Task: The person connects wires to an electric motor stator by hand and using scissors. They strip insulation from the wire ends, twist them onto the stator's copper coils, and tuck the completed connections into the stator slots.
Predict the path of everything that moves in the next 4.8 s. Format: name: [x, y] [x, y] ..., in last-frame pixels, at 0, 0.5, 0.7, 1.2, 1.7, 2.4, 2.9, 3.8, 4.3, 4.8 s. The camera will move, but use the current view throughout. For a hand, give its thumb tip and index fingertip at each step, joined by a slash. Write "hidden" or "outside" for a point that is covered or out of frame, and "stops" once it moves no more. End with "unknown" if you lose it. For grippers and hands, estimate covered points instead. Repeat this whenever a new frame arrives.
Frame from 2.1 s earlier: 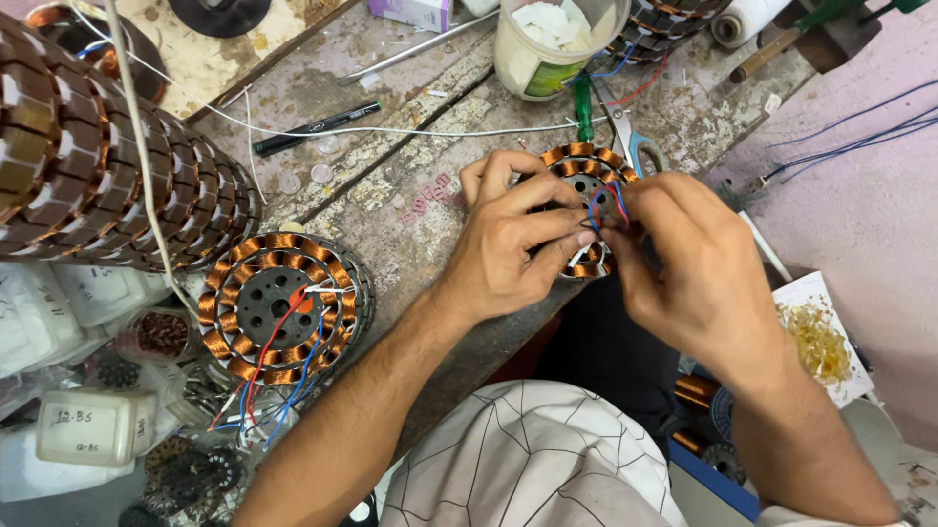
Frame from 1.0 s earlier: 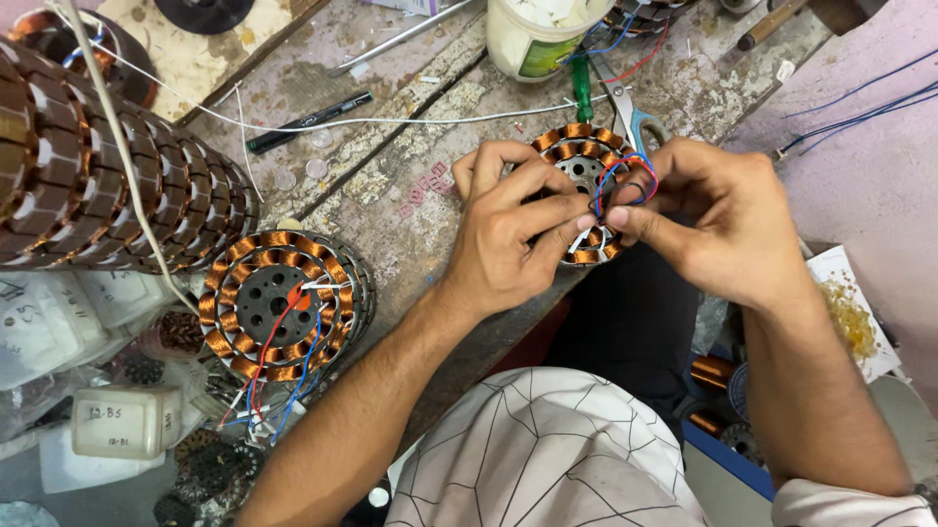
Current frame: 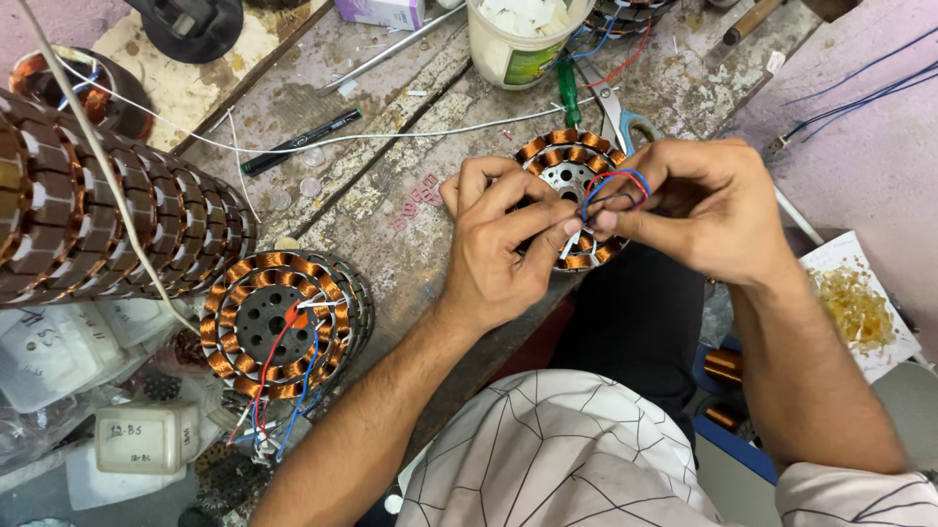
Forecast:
right hand: [604, 218]/[636, 212] [614, 227]/[629, 213] [600, 215]/[615, 200] [600, 219]/[606, 204] [604, 223]/[601, 205] [587, 211]/[592, 193] [584, 223]/[588, 202] [587, 233]/[595, 219] [611, 247]/[606, 210] [584, 213]/[605, 183]

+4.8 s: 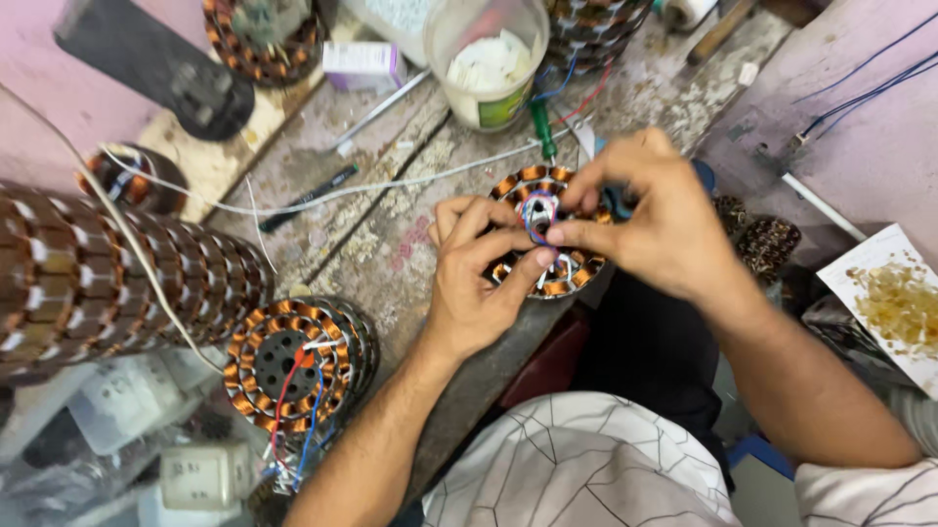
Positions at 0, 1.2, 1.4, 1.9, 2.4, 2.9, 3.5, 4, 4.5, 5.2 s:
left hand: [553, 259]/[538, 246] [558, 266]/[565, 248] [558, 268]/[564, 250] [558, 265]/[564, 250] [557, 264]/[564, 249] [557, 266]/[566, 249] [557, 262]/[566, 249] [559, 264]/[565, 250] [556, 261]/[561, 245] [555, 262]/[563, 242]
right hand: [556, 235]/[572, 206] [593, 320]/[599, 291] [574, 304]/[584, 284] [580, 361]/[572, 345] [576, 325]/[571, 302] [566, 321]/[557, 310] [590, 304]/[587, 291] [587, 300]/[597, 276] [591, 344]/[579, 330] [598, 315]/[574, 298]

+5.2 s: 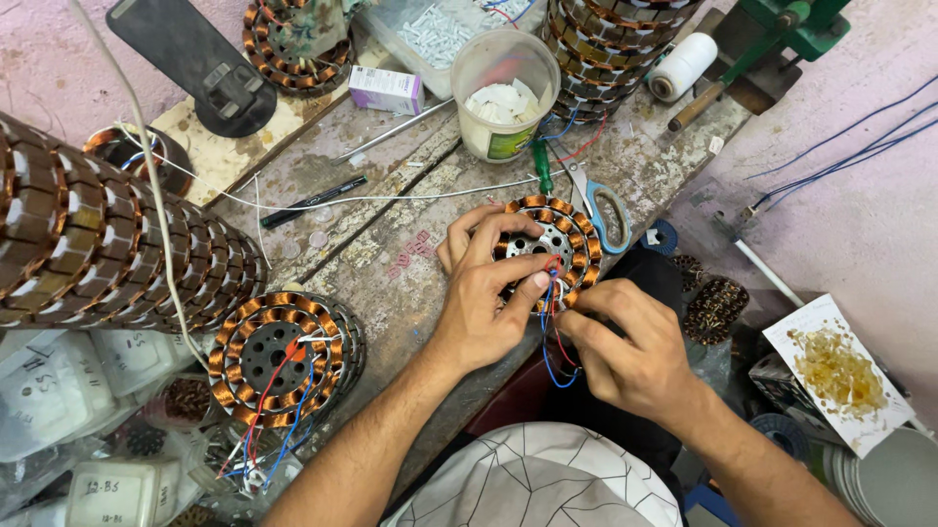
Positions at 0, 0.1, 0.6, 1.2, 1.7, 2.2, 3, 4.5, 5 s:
left hand: [545, 283]/[554, 265] [545, 282]/[555, 266] [545, 280]/[555, 271] [546, 281]/[553, 268] [546, 279]/[556, 270] [548, 277]/[541, 252] [538, 285]/[545, 266] [530, 264]/[555, 233] [535, 263]/[534, 235]
right hand: [579, 334]/[561, 314] [581, 333]/[563, 317] [564, 371]/[567, 356] [530, 356]/[555, 331] [565, 364]/[570, 350] [546, 249]/[551, 213] [557, 289]/[556, 248] [566, 296]/[553, 260] [529, 334]/[549, 276]

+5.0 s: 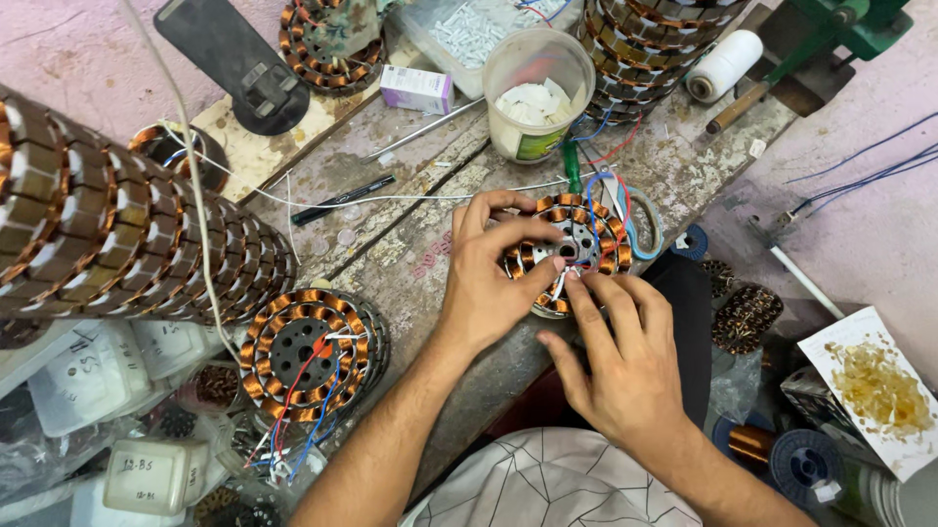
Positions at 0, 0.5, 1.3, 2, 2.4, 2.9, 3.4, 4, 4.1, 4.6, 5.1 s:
copper-wound stator with red, blue and black leads: [569, 253] [561, 246] [558, 247] [567, 254] [569, 258] [569, 260] [584, 282] [572, 296] [573, 296] [586, 293] [590, 289]
left hand: [556, 266]/[555, 237] [560, 270]/[574, 260] [554, 267]/[560, 249] [557, 290]/[562, 256] [558, 287]/[573, 268] [567, 281]/[572, 267] [571, 284]/[570, 275] stops
right hand: [548, 338]/[570, 279] [581, 281]/[586, 267] [576, 275]/[615, 239] [582, 312]/[585, 277] [570, 321]/[589, 308] [569, 303]/[592, 304] [575, 305]/[587, 305] [582, 310]/[591, 307] [584, 308]/[595, 302] [596, 306]/[610, 286] [582, 295]/[597, 282]

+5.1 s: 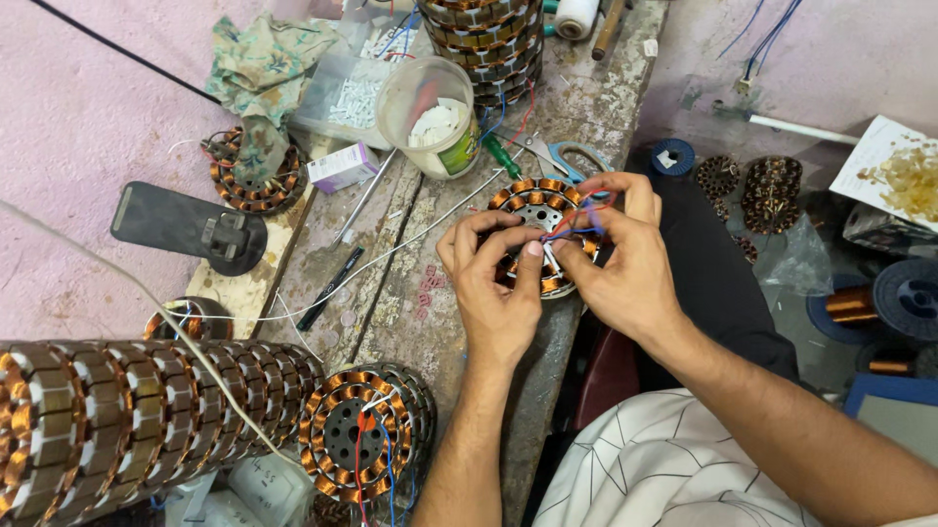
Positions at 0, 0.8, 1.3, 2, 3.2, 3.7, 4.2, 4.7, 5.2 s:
copper-wound stator with red, blue and black leads: [539, 237] [530, 224] [530, 232] [529, 223] [529, 223] [529, 223] [529, 223] [524, 230] [508, 235]
left hand: [537, 248]/[538, 238] [534, 241]/[523, 229] [523, 212]/[509, 179] [639, 244]/[595, 141] [613, 229]/[599, 190] [522, 194]/[514, 158] [535, 214]/[505, 162] [540, 212]/[511, 168] [530, 212]/[503, 173]
right hand: [560, 248]/[566, 230] [560, 234]/[555, 217] [556, 286]/[544, 247] [665, 237]/[650, 217] [634, 224]/[630, 209] [645, 227]/[650, 223] [600, 290]/[588, 135] [570, 290]/[528, 176] [571, 251]/[581, 238]

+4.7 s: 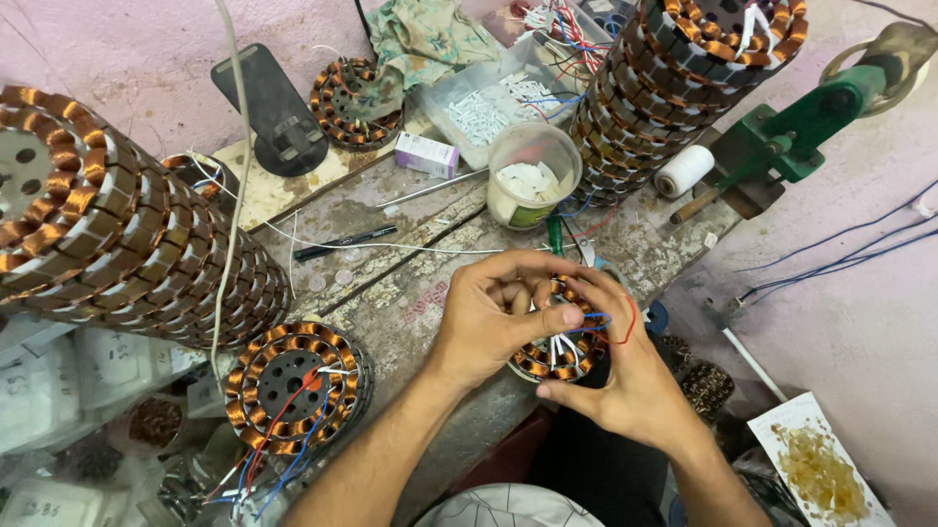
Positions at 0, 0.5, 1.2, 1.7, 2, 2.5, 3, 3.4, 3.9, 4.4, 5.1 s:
copper-wound stator with red, blue and black leads: [554, 326] [544, 323] [551, 327] [546, 325] [546, 329] [561, 319] [799, 52] outside outside stops
copper-wound stator with red, blue and black leads: [290, 386] [290, 386] [290, 386] [290, 386] [290, 386] [290, 386] [290, 386] [290, 386] [290, 386] [290, 386] [386, 395]
left hand: [575, 320]/[572, 268] [570, 316]/[563, 268] [548, 340]/[583, 308] [554, 329]/[581, 284] [558, 334]/[582, 293] [479, 295]/[490, 267] [515, 318]/[522, 299] [534, 334]/[536, 315] [538, 352]/[544, 332] [388, 438]/[343, 301] [432, 450]/[397, 299]
right hand: [543, 392]/[575, 281] [565, 361]/[580, 355] [554, 354]/[572, 342] [568, 347]/[581, 343] [571, 346]/[605, 323] [527, 378]/[594, 244] [726, 130]/outside [701, 82]/outside [724, 84]/outside [661, 433]/[699, 351] [614, 454]/[629, 379]

